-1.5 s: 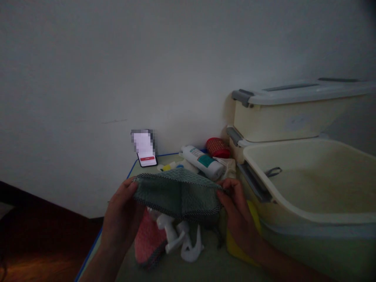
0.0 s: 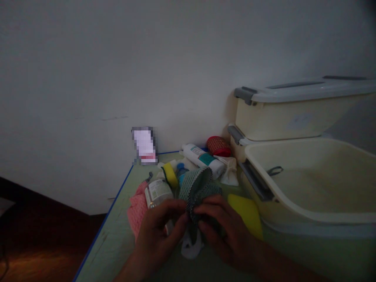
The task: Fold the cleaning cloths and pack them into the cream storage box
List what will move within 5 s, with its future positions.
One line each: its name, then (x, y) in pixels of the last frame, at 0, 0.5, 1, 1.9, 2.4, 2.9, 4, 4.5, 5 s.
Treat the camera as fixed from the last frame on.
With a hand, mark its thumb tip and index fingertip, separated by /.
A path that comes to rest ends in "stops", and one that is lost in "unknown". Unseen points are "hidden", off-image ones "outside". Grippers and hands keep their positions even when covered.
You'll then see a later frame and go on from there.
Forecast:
green cleaning cloth with checkered trim: (198, 193) (195, 195) (177, 168) (188, 185) (186, 178) (186, 180) (180, 188) (188, 176) (176, 177)
left hand: (186, 215)/(189, 211) (181, 212)/(183, 208) (129, 115)/(137, 114) (159, 144)/(159, 134) unknown
right hand: (205, 227)/(194, 213) (203, 221)/(196, 204) (198, 143)/(211, 90) (203, 145)/(203, 141) (219, 123)/(210, 121) (215, 123)/(205, 120) (202, 128)/(205, 136) (216, 103)/(220, 107) (177, 152)/(171, 134)

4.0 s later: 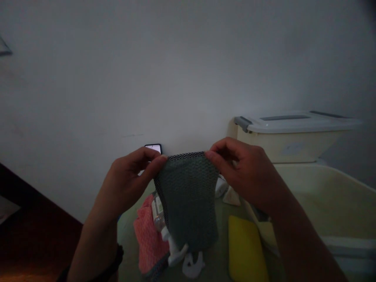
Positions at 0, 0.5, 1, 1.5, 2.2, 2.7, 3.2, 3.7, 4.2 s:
green cleaning cloth with checkered trim: (188, 200) (195, 190) (186, 190) (208, 187) (182, 190) (180, 185) (186, 186) (185, 181) (183, 176)
left hand: (165, 159)/(163, 165) (172, 171)/(161, 167) (155, 140)/(147, 149) (184, 189)/(191, 176) (173, 158)/(172, 156) (168, 162)/(168, 155) (166, 167)/(170, 158) (164, 157)/(167, 148) (160, 157)/(157, 152)
right hand: (207, 153)/(209, 159) (216, 139)/(219, 141) (189, 172)/(184, 157) (209, 141)/(202, 141) (193, 157)/(190, 144) (191, 164)/(189, 149) (199, 155)/(191, 154) (210, 164)/(195, 137) (209, 161)/(200, 158)

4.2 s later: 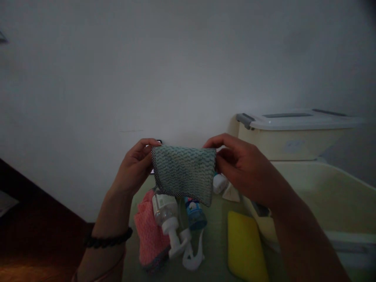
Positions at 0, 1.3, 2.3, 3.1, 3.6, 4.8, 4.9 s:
green cleaning cloth with checkered trim: (184, 172) (178, 170) (180, 172) (180, 186) (175, 193) (194, 211) (194, 199)
left hand: (162, 153)/(159, 148) (160, 150)/(161, 143) (168, 156)/(158, 152) (163, 169)/(162, 164) (159, 168)/(156, 163) (188, 181)/(187, 169) (189, 182)/(189, 176)
right hand: (211, 158)/(203, 154) (209, 157)/(193, 158) (188, 165)/(187, 159) (196, 184)/(201, 169) (198, 181)/(201, 180) (196, 173)/(192, 170) (197, 172)/(195, 167)

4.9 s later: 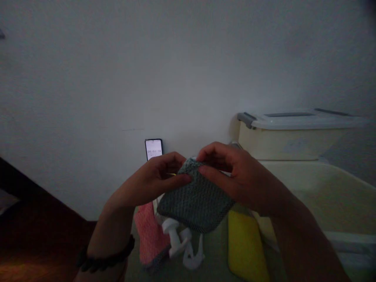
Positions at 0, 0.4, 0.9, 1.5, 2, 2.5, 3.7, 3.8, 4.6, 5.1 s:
green cleaning cloth with checkered trim: (196, 198) (204, 195) (185, 175) (195, 213) (204, 206) (195, 201) (190, 204) (190, 204) (189, 179) (202, 196)
left hand: (190, 181)/(190, 174) (187, 186)/(188, 184) (168, 149)/(169, 157) (202, 188)/(201, 178) (193, 200)/(196, 196) (192, 195)/(191, 188) (187, 186)/(192, 180) (185, 189)/(191, 182) (178, 162)/(178, 161) (186, 182)/(188, 168)
right hand: (198, 171)/(196, 166) (207, 150)/(207, 153) (203, 156)/(208, 151) (201, 182)/(209, 192) (204, 183)/(204, 188) (207, 193)/(202, 191) (209, 195)/(201, 202) (211, 195)/(200, 201) (204, 171)/(206, 165) (192, 175)/(197, 172)

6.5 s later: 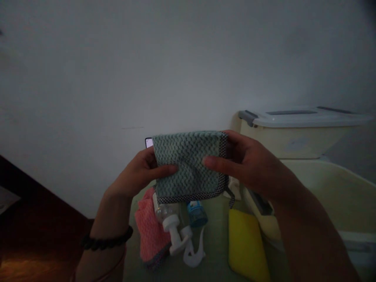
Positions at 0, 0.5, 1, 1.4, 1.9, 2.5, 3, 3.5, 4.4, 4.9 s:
green cleaning cloth with checkered trim: (190, 166) (187, 165) (183, 166) (180, 171) (181, 166) (182, 165) (183, 155) (185, 166) (191, 176) (190, 184)
left hand: (179, 170)/(180, 158) (173, 160)/(176, 154) (159, 157)/(163, 152) (148, 160)/(143, 171) (153, 157)/(158, 153) (146, 155)/(153, 160) (166, 157)/(155, 153) (179, 159)/(174, 144) (184, 176)/(181, 160) (183, 170)/(180, 162)
right hand: (202, 162)/(203, 146) (205, 161)/(194, 159) (202, 159)/(192, 153) (208, 166)/(204, 174) (202, 162)/(190, 149) (205, 155)/(196, 155) (210, 138)/(203, 154) (186, 173)/(184, 160) (193, 169)/(191, 166) (192, 169)/(192, 162)

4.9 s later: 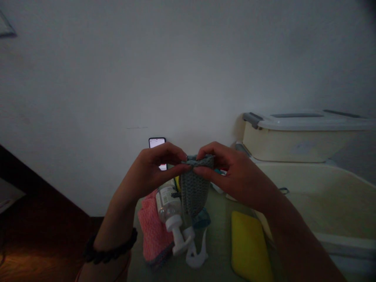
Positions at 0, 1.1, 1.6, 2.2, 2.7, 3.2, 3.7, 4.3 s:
green cleaning cloth with checkered trim: (196, 184) (198, 176) (198, 174) (201, 174) (200, 172) (202, 170) (202, 163) (182, 167)
left hand: (188, 171)/(185, 162) (197, 190)/(187, 165) (192, 177)/(189, 174) (188, 183)/(189, 168) (188, 202)/(188, 203) (193, 192)/(200, 179) (202, 185)/(193, 163) (185, 167)/(183, 158)
right hand: (197, 170)/(198, 163) (205, 152)/(212, 152) (200, 161)/(206, 162) (203, 152)/(215, 150) (203, 149)/(209, 144) (200, 154)/(206, 149) (206, 147)/(217, 144) (193, 159)/(195, 152)

